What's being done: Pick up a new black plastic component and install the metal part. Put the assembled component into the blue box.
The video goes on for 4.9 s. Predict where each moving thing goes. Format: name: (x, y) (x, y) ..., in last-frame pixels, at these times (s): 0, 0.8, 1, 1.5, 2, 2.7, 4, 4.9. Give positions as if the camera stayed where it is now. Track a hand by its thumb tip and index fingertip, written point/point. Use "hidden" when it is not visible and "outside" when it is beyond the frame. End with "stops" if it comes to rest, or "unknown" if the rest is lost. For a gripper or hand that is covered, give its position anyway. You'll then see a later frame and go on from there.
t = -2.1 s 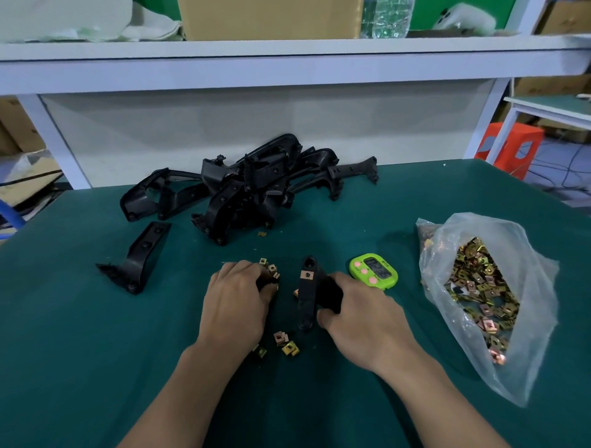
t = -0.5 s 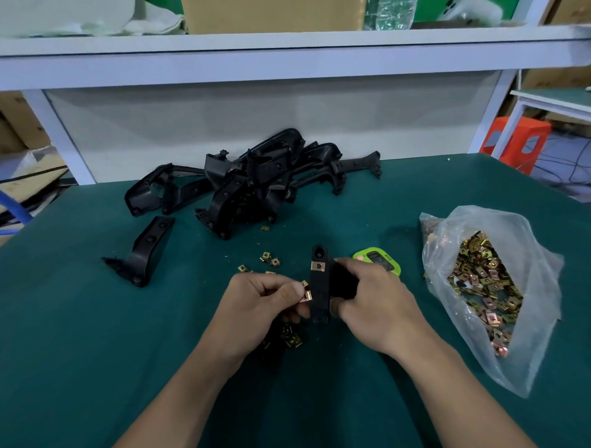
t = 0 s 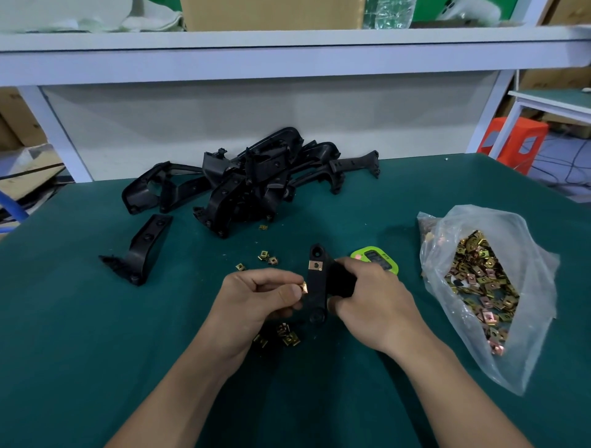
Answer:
small brass clip nut: (303, 288) (302, 299) (306, 305) (311, 292) (302, 292) hidden hidden hidden
left hand: (302, 292)/(303, 280) (303, 305)/(305, 294) (306, 311)/(307, 297) (322, 298)/(330, 284) (319, 294)/(313, 257) (293, 268)/(301, 264) unknown
right hand: (333, 299)/(325, 267) (332, 302)/(322, 269) (332, 303)/(319, 265) (336, 286)/(338, 264) (327, 289)/(329, 267) (369, 318)/(357, 299) unknown

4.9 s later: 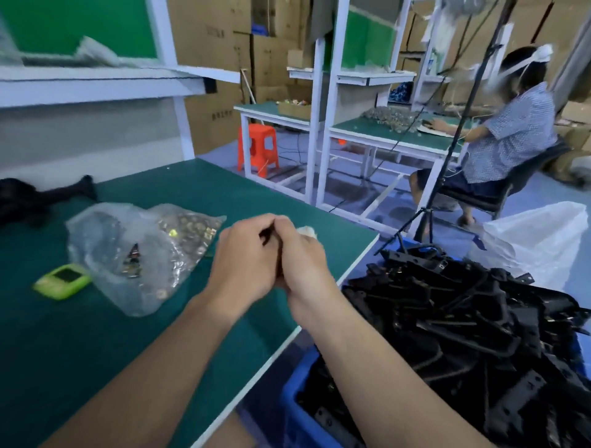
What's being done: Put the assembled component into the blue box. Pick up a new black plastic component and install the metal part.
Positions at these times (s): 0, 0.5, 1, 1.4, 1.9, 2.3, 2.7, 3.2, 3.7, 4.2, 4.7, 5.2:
left hand: (276, 233)/(292, 232) outside outside outside outside outside outside outside outside outside outside outside
right hand: (273, 222)/(253, 239) outside outside outside outside outside (2, 280)/outside outside (11, 315)/outside (39, 339)/(28, 325) (40, 333)/(27, 321) (15, 312)/(16, 308)

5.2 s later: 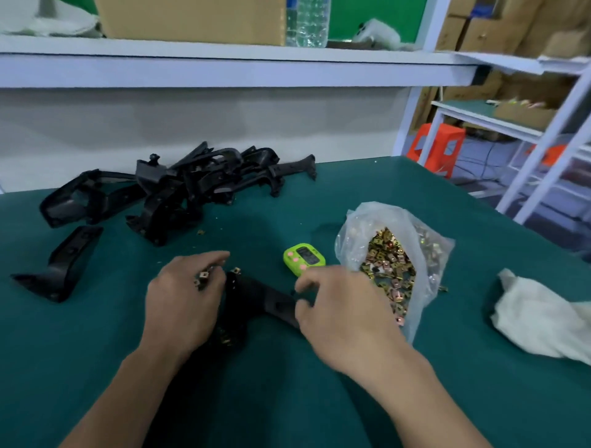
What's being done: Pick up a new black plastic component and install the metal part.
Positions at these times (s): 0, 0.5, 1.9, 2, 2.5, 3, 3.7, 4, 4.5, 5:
black plastic bracket: (259, 297) (305, 350) (305, 350) (305, 350) (305, 350) (305, 350) (288, 309) (286, 322) (276, 310) (276, 304)
small brass clip nut: hidden hidden hidden hidden hidden hidden hidden hidden (224, 300) (231, 283)
handful of brass clip nuts: hidden (374, 269) (304, 309) (252, 301) (214, 334) (233, 308) stops
left hand: (217, 270)/(229, 255) (259, 291)/(265, 278) (246, 275)/(254, 272) (230, 273)/(242, 267) (190, 300)/(217, 281) (210, 303)/(232, 281) (234, 310)/(248, 291) (239, 304)/(250, 285) (240, 300)/(252, 275) (236, 286)/(239, 275)
right hand: (301, 294)/(299, 288) (371, 283)/(367, 272) (302, 305)/(290, 300) (256, 298)/(242, 293) (235, 299)/(224, 303) (271, 264)/(258, 261) (267, 347)/(294, 350) (315, 348)/(295, 309) (286, 327)/(271, 293) (287, 314)/(273, 274)

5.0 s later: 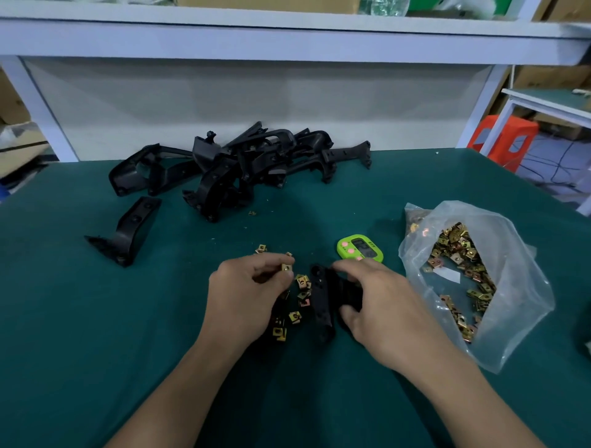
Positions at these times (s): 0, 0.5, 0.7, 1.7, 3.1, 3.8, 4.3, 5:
black plastic bracket: (332, 296) (323, 283) (320, 282) (319, 288) (336, 288) (337, 291) (342, 286) (338, 295)
small brass clip nut: (286, 268) (292, 265) (298, 270) hidden (325, 271) (324, 272) (330, 267) (321, 275)
left hand: (290, 271)/(295, 260) (284, 257)/(298, 262) (290, 262)/(302, 277) (294, 265)/(288, 305) (278, 283)/(289, 272) (305, 292)/(308, 286) (293, 282)/(303, 280) (282, 267)/(304, 264)
right hand: (340, 307)/(328, 264) (331, 297)/(332, 251) (328, 302)/(327, 253) (328, 303)/(319, 255) (343, 304)/(339, 272) (341, 305)/(336, 273) (342, 300)/(339, 272) (343, 305)/(334, 269)

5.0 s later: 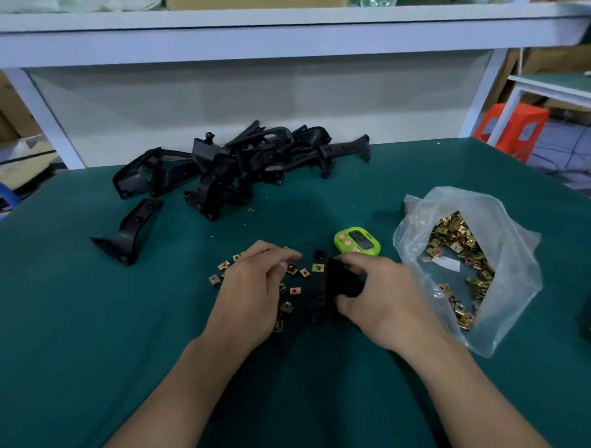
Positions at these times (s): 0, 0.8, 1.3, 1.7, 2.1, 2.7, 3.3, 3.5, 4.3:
black plastic bracket: (329, 284) (325, 284) (330, 275) (334, 265) (327, 266) (318, 259) (330, 256) (317, 265) (323, 259)
small brass clip nut: (318, 268) (314, 267) (320, 260) (323, 250) (316, 250) (303, 250) (319, 244) (307, 249) (312, 242)
small copper-tinted clip nut: hidden hidden (291, 267) (309, 280) (304, 280) (305, 276) (305, 272) (298, 272) hidden
left hand: (278, 260)/(299, 257) (295, 295)/(297, 296) (283, 266)/(283, 265) (303, 284)/(310, 272) (301, 285)/(304, 273) (310, 283)/(296, 245) (314, 277)/(318, 269) (298, 271)/(303, 283) (290, 254)/(301, 272)
right hand: (340, 296)/(330, 261) (337, 294)/(328, 259) (338, 288)/(331, 257) (335, 280)/(334, 243) (329, 283)/(323, 252) (335, 281)/(329, 250) (333, 274)/(335, 241) (322, 283)/(320, 249) (322, 277)/(321, 245)

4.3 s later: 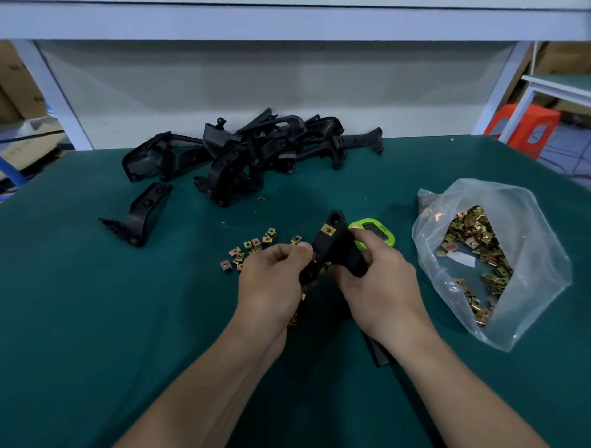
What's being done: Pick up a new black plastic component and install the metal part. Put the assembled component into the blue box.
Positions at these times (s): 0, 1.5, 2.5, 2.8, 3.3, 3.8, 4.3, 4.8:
small brass clip nut: (328, 230) (321, 217) hidden hidden hidden hidden hidden hidden
right hand: (336, 267)/(337, 234) (334, 291)/(323, 269) unknown

